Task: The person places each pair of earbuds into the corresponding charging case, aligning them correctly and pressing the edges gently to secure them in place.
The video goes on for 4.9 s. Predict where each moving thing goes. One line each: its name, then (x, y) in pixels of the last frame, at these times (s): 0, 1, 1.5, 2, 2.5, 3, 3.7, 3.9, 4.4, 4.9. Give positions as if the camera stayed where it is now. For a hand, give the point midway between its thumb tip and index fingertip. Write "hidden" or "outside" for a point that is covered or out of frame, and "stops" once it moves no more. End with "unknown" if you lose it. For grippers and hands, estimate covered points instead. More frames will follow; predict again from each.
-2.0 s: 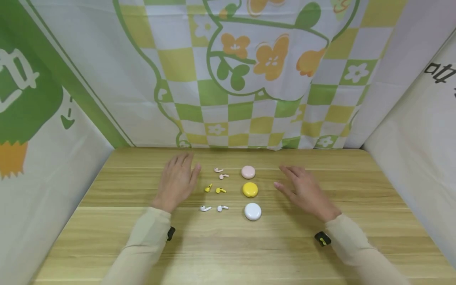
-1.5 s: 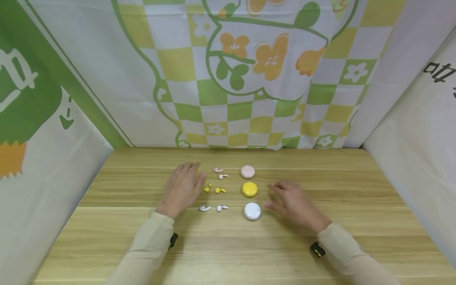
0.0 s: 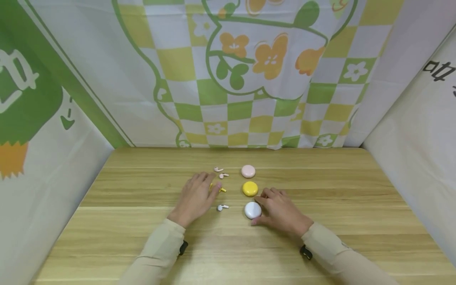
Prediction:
white round charging case: (253, 210) (253, 210) (254, 205) (255, 202) (254, 198) (253, 198) (249, 196) (248, 194) stops
left hand: (213, 178) (221, 184) (223, 184) (226, 186) (234, 191) (240, 195) (238, 194) (237, 192) (238, 190) (240, 190)
right hand: (246, 210) (245, 210) (247, 205) (249, 201) (248, 198) stops

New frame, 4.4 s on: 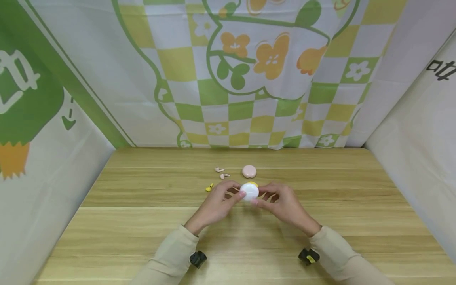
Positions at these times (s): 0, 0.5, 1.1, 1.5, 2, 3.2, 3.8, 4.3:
left hand: (239, 190) (241, 190) (243, 188) (244, 186) (243, 185) (222, 180) (208, 192) (202, 200)

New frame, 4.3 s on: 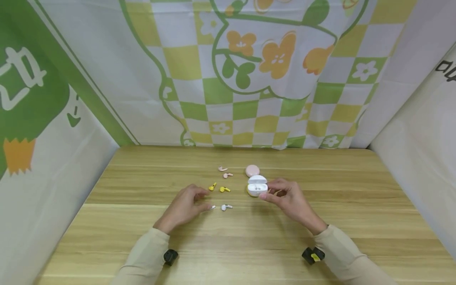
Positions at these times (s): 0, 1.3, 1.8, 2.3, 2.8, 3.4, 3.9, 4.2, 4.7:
white earbud: (212, 207) (210, 207) (211, 206) (215, 200) (221, 193) (223, 186) (229, 184) (235, 183) (244, 186)
left hand: (205, 199) (202, 205) (203, 204) (208, 200) (213, 193) (218, 184) (224, 180) (229, 180) (239, 182)

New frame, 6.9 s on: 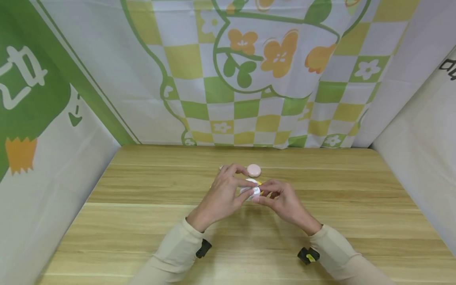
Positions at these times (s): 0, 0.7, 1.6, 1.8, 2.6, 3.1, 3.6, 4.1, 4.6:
white earbud: (227, 207) (227, 207) (227, 207) (227, 207) (228, 206) (230, 203) (232, 196) (234, 189) (240, 185)
left hand: (249, 189) (233, 187) (219, 200) (219, 202) (222, 205) (224, 203) (226, 193) (229, 187) (234, 183)

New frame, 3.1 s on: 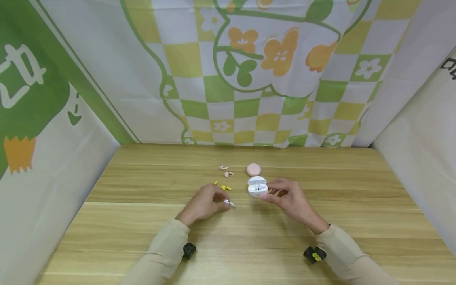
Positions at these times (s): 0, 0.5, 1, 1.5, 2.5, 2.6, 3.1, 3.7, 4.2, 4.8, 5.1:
white earbud: (229, 203) (231, 195) (234, 189) (240, 185) (251, 186) (251, 186) (252, 187) (252, 187) (252, 187) (251, 190) hidden
left hand: (224, 202) (226, 193) (229, 186) (234, 183) (244, 186) (244, 186) (244, 186) (244, 187) (240, 175) (243, 182) (243, 183)

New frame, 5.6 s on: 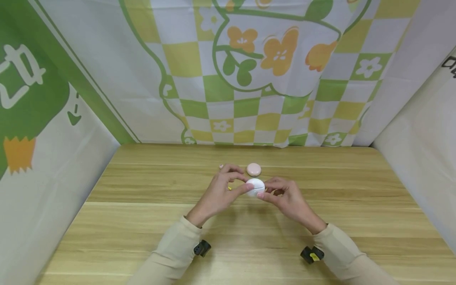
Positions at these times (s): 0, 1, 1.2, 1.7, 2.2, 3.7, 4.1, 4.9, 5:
white round charging case: (255, 188) (254, 188) (254, 188) (255, 191) (256, 190) (280, 178) (283, 174) stops
left hand: (245, 185) (244, 187) (243, 187) (243, 188) (244, 187) (234, 182) (228, 182) (219, 182) (218, 182)
right hand: (250, 190) (251, 189) (249, 189) (247, 191) (248, 192) (270, 177) (274, 174) (277, 172) (277, 171)

